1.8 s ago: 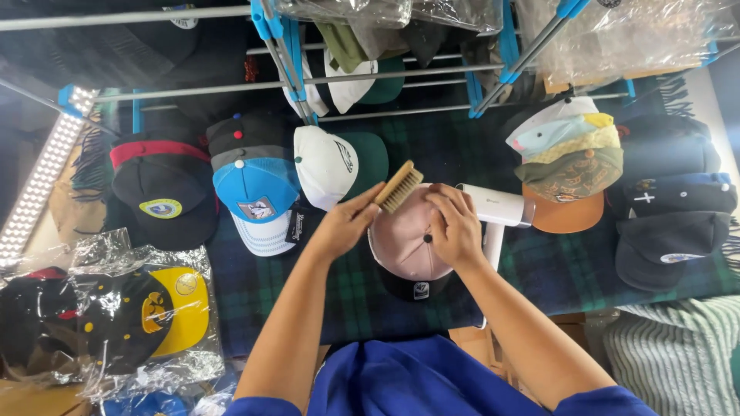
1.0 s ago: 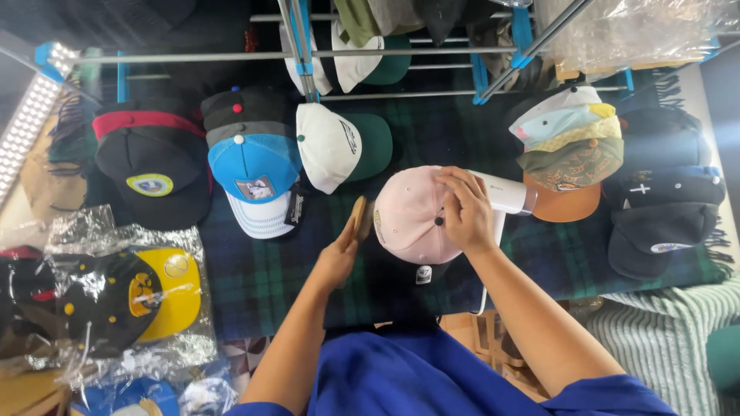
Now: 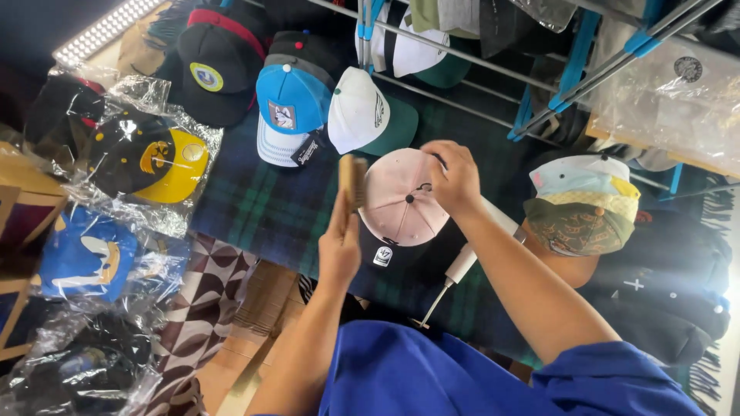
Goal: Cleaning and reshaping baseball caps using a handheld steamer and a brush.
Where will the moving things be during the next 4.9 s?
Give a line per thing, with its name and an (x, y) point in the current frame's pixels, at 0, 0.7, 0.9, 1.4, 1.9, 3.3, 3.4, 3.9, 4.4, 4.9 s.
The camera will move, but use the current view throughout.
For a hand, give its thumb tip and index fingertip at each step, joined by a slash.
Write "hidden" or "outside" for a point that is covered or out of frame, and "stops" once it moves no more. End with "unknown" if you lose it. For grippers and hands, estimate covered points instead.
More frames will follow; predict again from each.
wooden bristle brush: (347, 191) (344, 248) (360, 250) (387, 274) (336, 258) (376, 263) (380, 270) (343, 208) (337, 190) (356, 143)
left hand: (353, 218)/(342, 188) (358, 263)/(338, 246) (372, 272)/(354, 252) (399, 300)/(395, 280) (331, 289)/(335, 277) (391, 287)/(369, 265) (390, 299)/(374, 272) (342, 237)/(337, 211) (328, 210)/(329, 187) (338, 166)/(349, 141)
right hand: (432, 158)/(423, 151) (410, 169)/(403, 162) (410, 168)/(402, 162) (406, 168)/(402, 163) (406, 166)/(401, 161) (412, 170)/(404, 160) (409, 169)/(403, 159) (416, 169)/(407, 165) (430, 164)/(424, 156) (424, 281)/(421, 272)

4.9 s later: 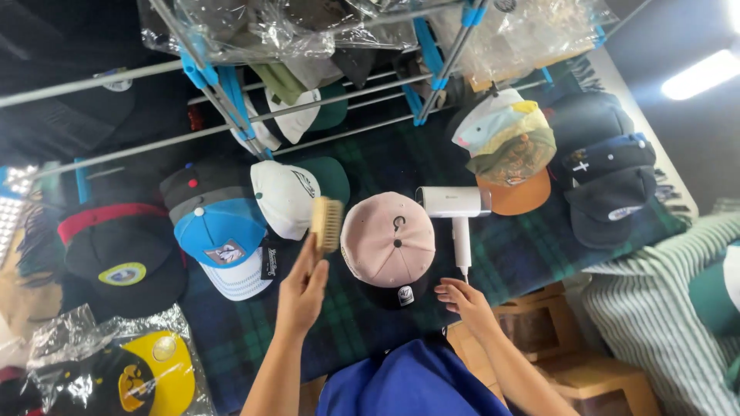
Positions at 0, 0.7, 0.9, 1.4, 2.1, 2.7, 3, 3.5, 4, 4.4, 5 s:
wooden bristle brush: (321, 232) (322, 288) (307, 275) (457, 261) (526, 231) (526, 243) stops
white hair dryer: (456, 208) (456, 208) (456, 208) (456, 208) (456, 208) (460, 207) (464, 206) (486, 213) (471, 197) (469, 236) (433, 159)
left hand: (323, 262)/(313, 234) (323, 304)/(320, 279) (313, 307)/(301, 279) (447, 285)/(447, 261) (413, 229)/(393, 211) (414, 229)/(402, 226) (410, 231)/(399, 235) (398, 248)/(397, 245) (399, 248)/(394, 244) (402, 242)/(393, 245) (393, 235)/(388, 245)
right hand: (451, 285)/(441, 279) (400, 311)/(393, 307) (382, 315)/(374, 307) (455, 285)/(458, 292) (520, 231)/(529, 218) (451, 253)/(466, 247) (471, 245)/(472, 243) (507, 271)/(512, 228) (482, 250)/(491, 211) (483, 274)/(479, 258) (467, 202)/(451, 161)

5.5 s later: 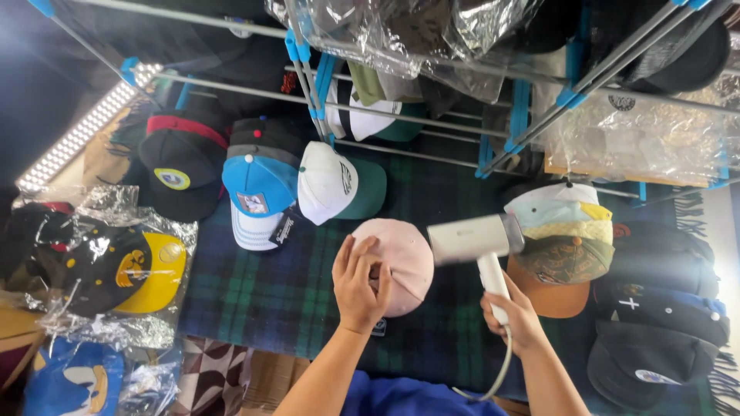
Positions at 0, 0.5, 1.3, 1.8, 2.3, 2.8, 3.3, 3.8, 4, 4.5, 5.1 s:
white hair dryer: (478, 244) (398, 241) (309, 197) (327, 194) (356, 192) (282, 234) (261, 260) (288, 328) (303, 343) (334, 379) (433, 394)
left hand: (385, 264)/(381, 267) (406, 275)/(382, 236) (325, 236)/(315, 222) (323, 232)/(320, 209) (339, 220)/(355, 186) (293, 269)/(289, 262) (296, 287)/(296, 282) (319, 335)/(320, 323) (333, 342)/(329, 332) (364, 352)/(357, 355) (416, 362)/(405, 355)
right hand: (486, 294)/(488, 266) (398, 314)/(431, 257) (404, 241)/(401, 226) (405, 238)/(403, 225) (414, 243)/(408, 227) (417, 242)/(410, 229) (402, 240)/(393, 232) (373, 250)/(368, 229) (370, 262)/(358, 243) (365, 256)/(358, 236) (372, 252)/(361, 233)

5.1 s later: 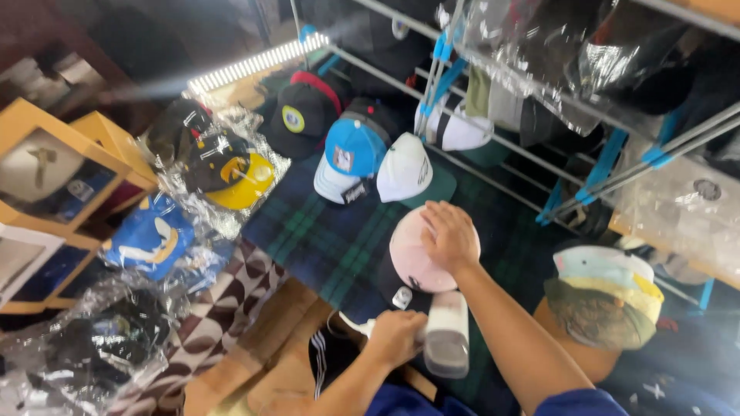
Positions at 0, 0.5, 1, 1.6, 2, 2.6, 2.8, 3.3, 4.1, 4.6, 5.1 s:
wooden bristle brush: (523, 365) (523, 365) (523, 365) (523, 365) (523, 365) (523, 365) (523, 365) (523, 365) (523, 365) (523, 365) (537, 371)
white hair dryer: (444, 333) (353, 292) (345, 239) (455, 257) (467, 323) (436, 341) (437, 335) (407, 318) (455, 347) (498, 290) (500, 287)
left hand: (421, 343)/(414, 330) (350, 313)/(343, 307) (346, 269)/(340, 260) (403, 281)/(417, 268) (440, 257)/(459, 240) (442, 251)/(457, 239) (442, 253)/(456, 240) (442, 251)/(455, 240) (442, 256)/(457, 240) (450, 231)/(451, 205) (453, 223)/(451, 206)
right hand: (425, 228)/(422, 211) (425, 223)/(428, 209) (450, 228)/(445, 221) (418, 274)/(443, 288) (443, 328)/(438, 334) (416, 350)/(416, 355) (419, 346)/(413, 350) (385, 327)/(406, 328) (434, 364)/(454, 366) (474, 292)/(473, 300) (517, 340)/(511, 340)

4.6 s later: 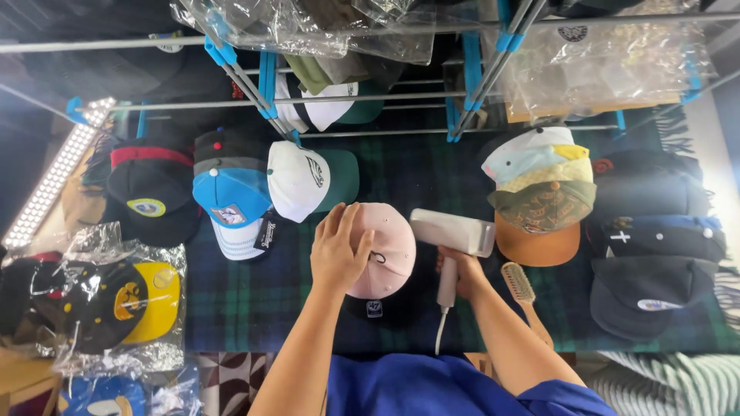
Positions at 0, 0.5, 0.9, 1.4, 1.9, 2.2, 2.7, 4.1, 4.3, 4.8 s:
wooden bristle brush: (524, 298) (522, 301) (518, 292) (393, 216) (358, 186) (343, 202) (318, 259) (433, 267) (420, 310) (399, 325)
left hand: (371, 231)/(356, 203) (370, 222)/(358, 202) (357, 201)/(355, 200) (345, 207)/(348, 203) (350, 247)/(328, 220) (350, 256)/(325, 224) (363, 293)/(355, 283) (366, 290)/(345, 272) (362, 290)/(344, 274) (358, 288)/(354, 275)
right hand: (436, 245)/(439, 251) (495, 268)/(490, 267) (520, 307)/(526, 298) (416, 226)/(411, 215) (370, 193)/(372, 185) (351, 204)/(354, 196) (319, 255)/(328, 245) (443, 280)/(429, 276) (426, 324)/(427, 311) (395, 344)/(403, 326)

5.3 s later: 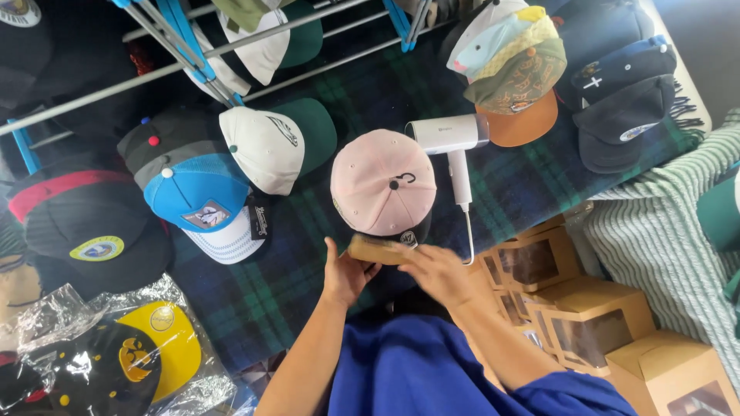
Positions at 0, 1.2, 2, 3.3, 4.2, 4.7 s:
wooden bristle brush: (387, 253) (375, 251) (442, 173) (456, 170) (420, 135) (446, 193)
left hand: (325, 238)/(362, 245) (326, 240)/(364, 246) (336, 242)/(363, 241) (325, 216)/(325, 208) (401, 160)/(372, 138) (418, 172)/(398, 141)
right hand: (416, 263)/(409, 248) (400, 250)/(405, 241) (465, 185)/(468, 184) (481, 179)/(463, 165) (445, 161)/(434, 138) (452, 219)/(451, 197)

